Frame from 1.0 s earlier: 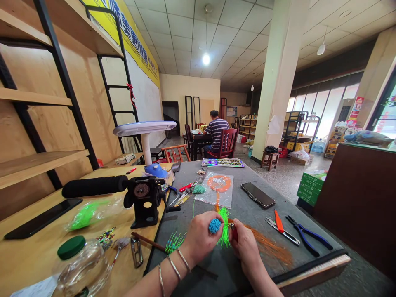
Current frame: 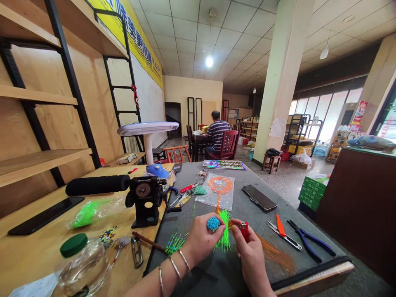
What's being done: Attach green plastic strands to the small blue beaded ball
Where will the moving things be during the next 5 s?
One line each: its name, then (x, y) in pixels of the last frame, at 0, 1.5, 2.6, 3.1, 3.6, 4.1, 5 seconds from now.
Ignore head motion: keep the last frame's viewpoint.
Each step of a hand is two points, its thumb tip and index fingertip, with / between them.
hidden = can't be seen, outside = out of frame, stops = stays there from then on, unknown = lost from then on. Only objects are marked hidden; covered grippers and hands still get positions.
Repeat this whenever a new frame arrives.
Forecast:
small blue beaded ball: (213, 224) (212, 222) (207, 215) (211, 215) (220, 217) (221, 219) (213, 215)
red lighter: (244, 231) (248, 224) (261, 224) stops
thin green plastic strand: (228, 226) (228, 226) (222, 221) (224, 224) (227, 224) (227, 226) (226, 223)
right hand: (233, 227)/(232, 223) (236, 222)/(235, 219) (223, 220)/(223, 221) (228, 215)/(229, 221) (229, 218)/(228, 222) (227, 219)/(228, 223) (228, 221)/(229, 220)

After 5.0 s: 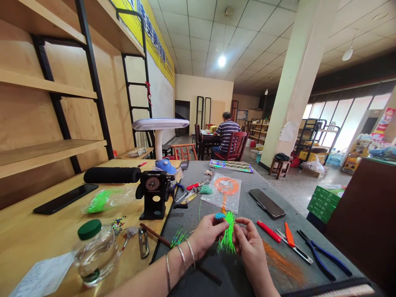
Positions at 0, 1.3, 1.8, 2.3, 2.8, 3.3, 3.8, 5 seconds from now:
thin green plastic strand: (232, 225) (233, 226) (233, 226) (233, 226) (233, 226) (232, 227) (232, 229) (222, 230)
left hand: (233, 222)/(227, 226) (230, 224)/(225, 226) (233, 225)/(228, 227) (233, 224)/(227, 226) (231, 223)/(226, 225) (232, 224)/(225, 226) (232, 225)/(226, 227) (227, 214)/(224, 217)
right hand: (235, 224)/(235, 222) (236, 227)/(236, 221) (235, 227)/(236, 220) (236, 229)/(237, 222) (234, 231)/(236, 223) (233, 230)/(235, 223) (232, 229)/(234, 223) (221, 233)/(225, 246)

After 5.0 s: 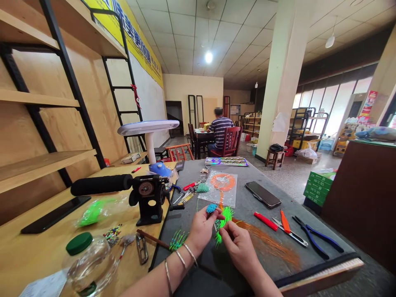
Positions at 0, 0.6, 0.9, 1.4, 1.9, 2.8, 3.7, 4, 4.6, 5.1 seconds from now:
small blue beaded ball: (211, 209) (205, 203) (214, 209) (208, 204) (208, 204) (213, 206) (212, 207) (205, 202) (202, 201) (201, 201)
left hand: (223, 210)/(221, 213) (216, 205)/(216, 204) (225, 213)/(224, 210) (218, 205)/(217, 205) (221, 205)/(218, 206) (224, 210)/(224, 212) (225, 212)/(221, 216) (218, 204)/(213, 210) (215, 201)/(209, 206) (214, 201)/(208, 206)
right hand: (220, 229)/(225, 241) (219, 231)/(218, 234) (219, 228)/(223, 240) (220, 227)/(224, 237) (220, 225)/(224, 236) (227, 219)/(227, 228) (222, 222)/(222, 230) (221, 224)/(222, 233) (219, 227)/(222, 235) (220, 228)/(222, 236)

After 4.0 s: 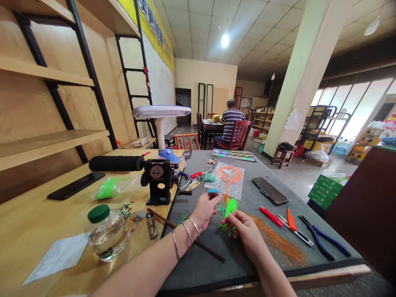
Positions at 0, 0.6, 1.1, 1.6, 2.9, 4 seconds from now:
small blue beaded ball: (213, 191) (209, 190) (209, 190) (208, 191) (221, 207) (223, 204)
thin green plastic strand: (225, 219) (225, 221) (224, 221) (224, 222) (233, 215) (231, 215)
left hand: (226, 195)/(220, 199) (223, 192)/(216, 196) (222, 192)/(215, 196) (222, 191)/(215, 196) (223, 213)/(222, 216) (235, 208)/(228, 212)
right hand: (227, 214)/(227, 222) (226, 216)/(227, 224) (226, 218)/(227, 225) (225, 218)/(227, 226) (235, 212)/(238, 219) (231, 215)/(232, 221)

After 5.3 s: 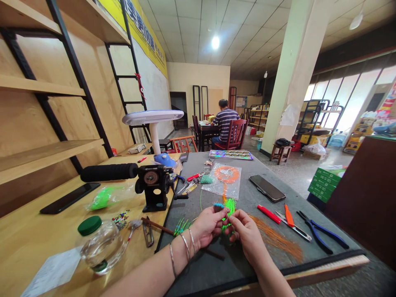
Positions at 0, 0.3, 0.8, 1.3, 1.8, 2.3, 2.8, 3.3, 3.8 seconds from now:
small blue beaded ball: (219, 206) (219, 205) (219, 206) (218, 206) (219, 206) (219, 205) (219, 204) (223, 212) (226, 214)
thin green plastic strand: (228, 216) (228, 216) (228, 216) (229, 215) (229, 214) (228, 214) (231, 212) (236, 214) (239, 215)
left hand: (232, 209)/(226, 213) (233, 208)/(227, 213) (232, 209)/(226, 215) (232, 209)/(226, 213) (234, 209)/(228, 215) (232, 210)/(228, 210) (233, 209)/(229, 211) (238, 217)/(234, 218) (239, 226)/(236, 222)
right hand: (228, 215)/(231, 221) (227, 216)/(231, 221) (227, 215)/(230, 221) (229, 213)/(232, 220) (230, 212)/(232, 219) (229, 213)/(230, 220) (230, 214)/(228, 214) (240, 211)/(239, 212) (248, 211)/(247, 209)

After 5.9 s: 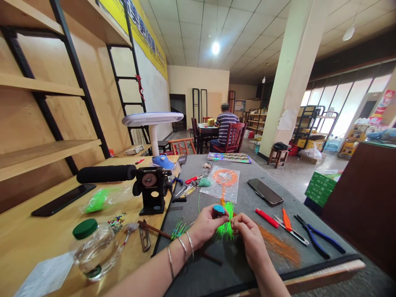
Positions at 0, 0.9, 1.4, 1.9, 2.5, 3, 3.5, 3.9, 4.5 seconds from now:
small blue beaded ball: (219, 210) (220, 210) (220, 211) (220, 212) (217, 208) (208, 198) (226, 218) (224, 214) (221, 212)
left hand: (233, 218)/(228, 216) (234, 219)/(229, 217) (234, 222)/(229, 218) (234, 223)/(227, 221) (230, 216)/(224, 217) (216, 200)/(216, 201) (232, 225)/(235, 219) (233, 223)/(233, 218) (234, 222)/(230, 221)
right hand: (234, 222)/(237, 229) (232, 223)/(236, 230) (230, 221)/(234, 230) (230, 223)/(230, 225) (232, 222)/(233, 226) (235, 218)/(237, 223) (232, 220)/(234, 226) (234, 219)/(234, 221) (232, 220)/(233, 225)

